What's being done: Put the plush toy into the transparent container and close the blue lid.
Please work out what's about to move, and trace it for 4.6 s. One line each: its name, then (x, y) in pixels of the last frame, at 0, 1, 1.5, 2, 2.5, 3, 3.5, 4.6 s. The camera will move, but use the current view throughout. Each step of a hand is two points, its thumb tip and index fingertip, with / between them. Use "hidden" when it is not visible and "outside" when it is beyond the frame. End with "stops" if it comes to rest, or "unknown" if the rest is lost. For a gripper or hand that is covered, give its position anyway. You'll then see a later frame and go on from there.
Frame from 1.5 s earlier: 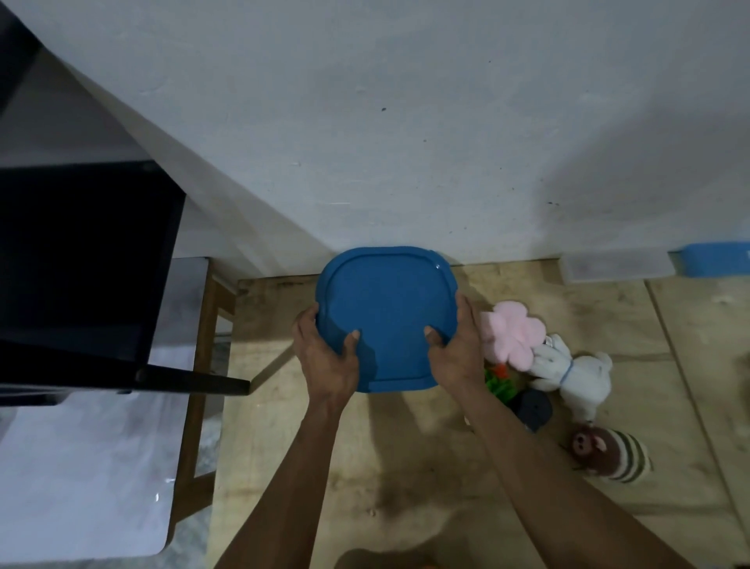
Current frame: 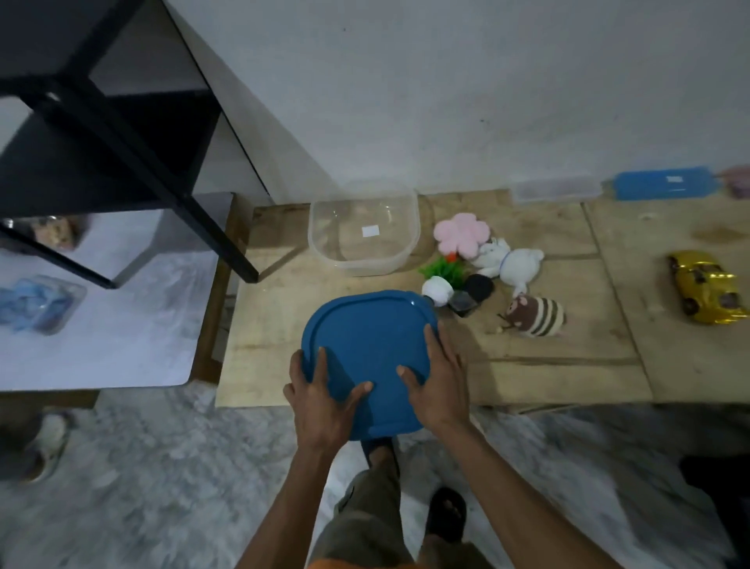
blue container lid: (370, 363) (351, 336) (365, 327) stops
small artificial plant in white pot: (442, 280) (442, 280) (442, 280) (444, 276) (436, 287) (428, 291) (427, 286) (336, 213)
white bunny plush: (511, 263) (511, 263) (511, 263) (502, 259) (503, 269) (511, 272) (508, 267) (376, 202)
brown striped bee plush: (533, 314) (533, 314) (533, 314) (524, 316) (516, 317) (508, 318) (508, 312) (373, 244)
left hand: (372, 380)/(320, 346) (347, 348)/(324, 324) (474, 300)/(446, 269) (492, 287)/(469, 266) (488, 304)/(460, 283) (455, 292)/(439, 281) (460, 280)/(439, 272) (348, 199)/(338, 196)
right hand: (401, 361)/(431, 322) (391, 334)/(411, 313) (522, 288)/(549, 265) (506, 264)/(518, 241) (503, 279)/(517, 258) (512, 282)/(525, 262) (515, 274)/(528, 249) (366, 200)/(380, 178)

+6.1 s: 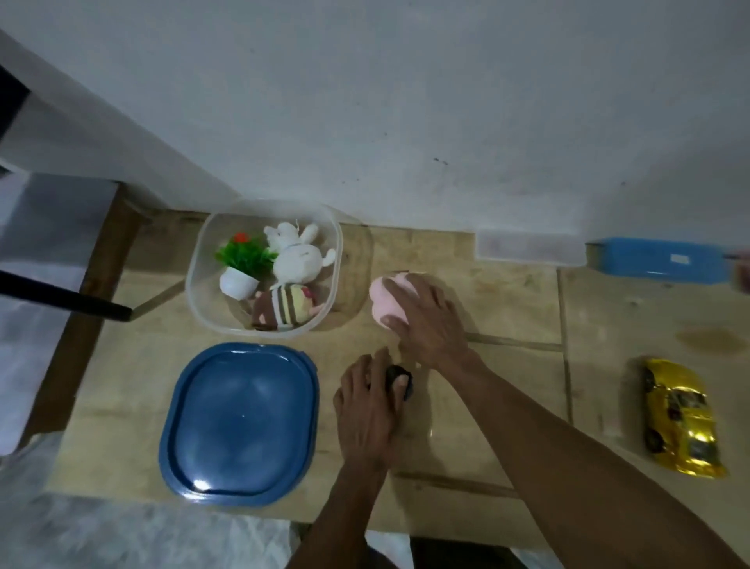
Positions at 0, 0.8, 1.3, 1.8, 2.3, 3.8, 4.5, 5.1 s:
blue container lid: (240, 422) (240, 422) (240, 422) (240, 422) (240, 422) (229, 440) (179, 420) (239, 265)
pink flower plush: (393, 299) (397, 295) (385, 246) (297, 274) (293, 267) (286, 275) (286, 275) hidden
small black round-topped object: (394, 381) (391, 378) (262, 309) hidden hidden (207, 270) (207, 270) hidden
left hand: (402, 373)/(388, 353) (416, 377)/(390, 373) (281, 299)/(252, 288) (248, 244)/(231, 254) (255, 238)/(242, 238) (206, 426)/(183, 393) (159, 411)/(128, 354) (229, 274)/(195, 236)
right hand: (387, 315)/(389, 281) (386, 312)/(392, 272) (370, 258)/(397, 210) (300, 240)/(310, 227) (289, 274)/(284, 234) (279, 426)/(307, 391) (234, 419)/(291, 378) (278, 266)/(320, 238)

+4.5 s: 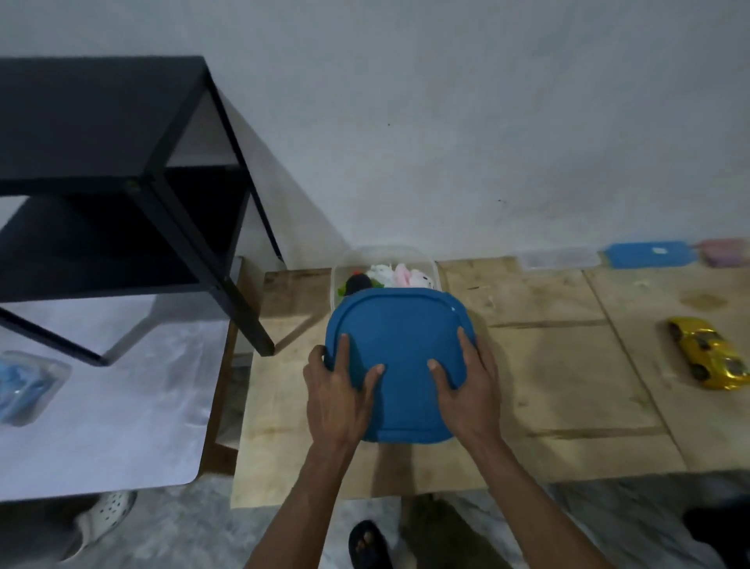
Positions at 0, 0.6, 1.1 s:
blue container lid: (401, 364) (385, 280) (385, 279)
left hand: (380, 365)/(343, 334) (375, 288)/(340, 269) (380, 290)/(344, 273)
right hand: (433, 361)/(462, 330) (410, 278)/(431, 257) (409, 279)/(430, 259)

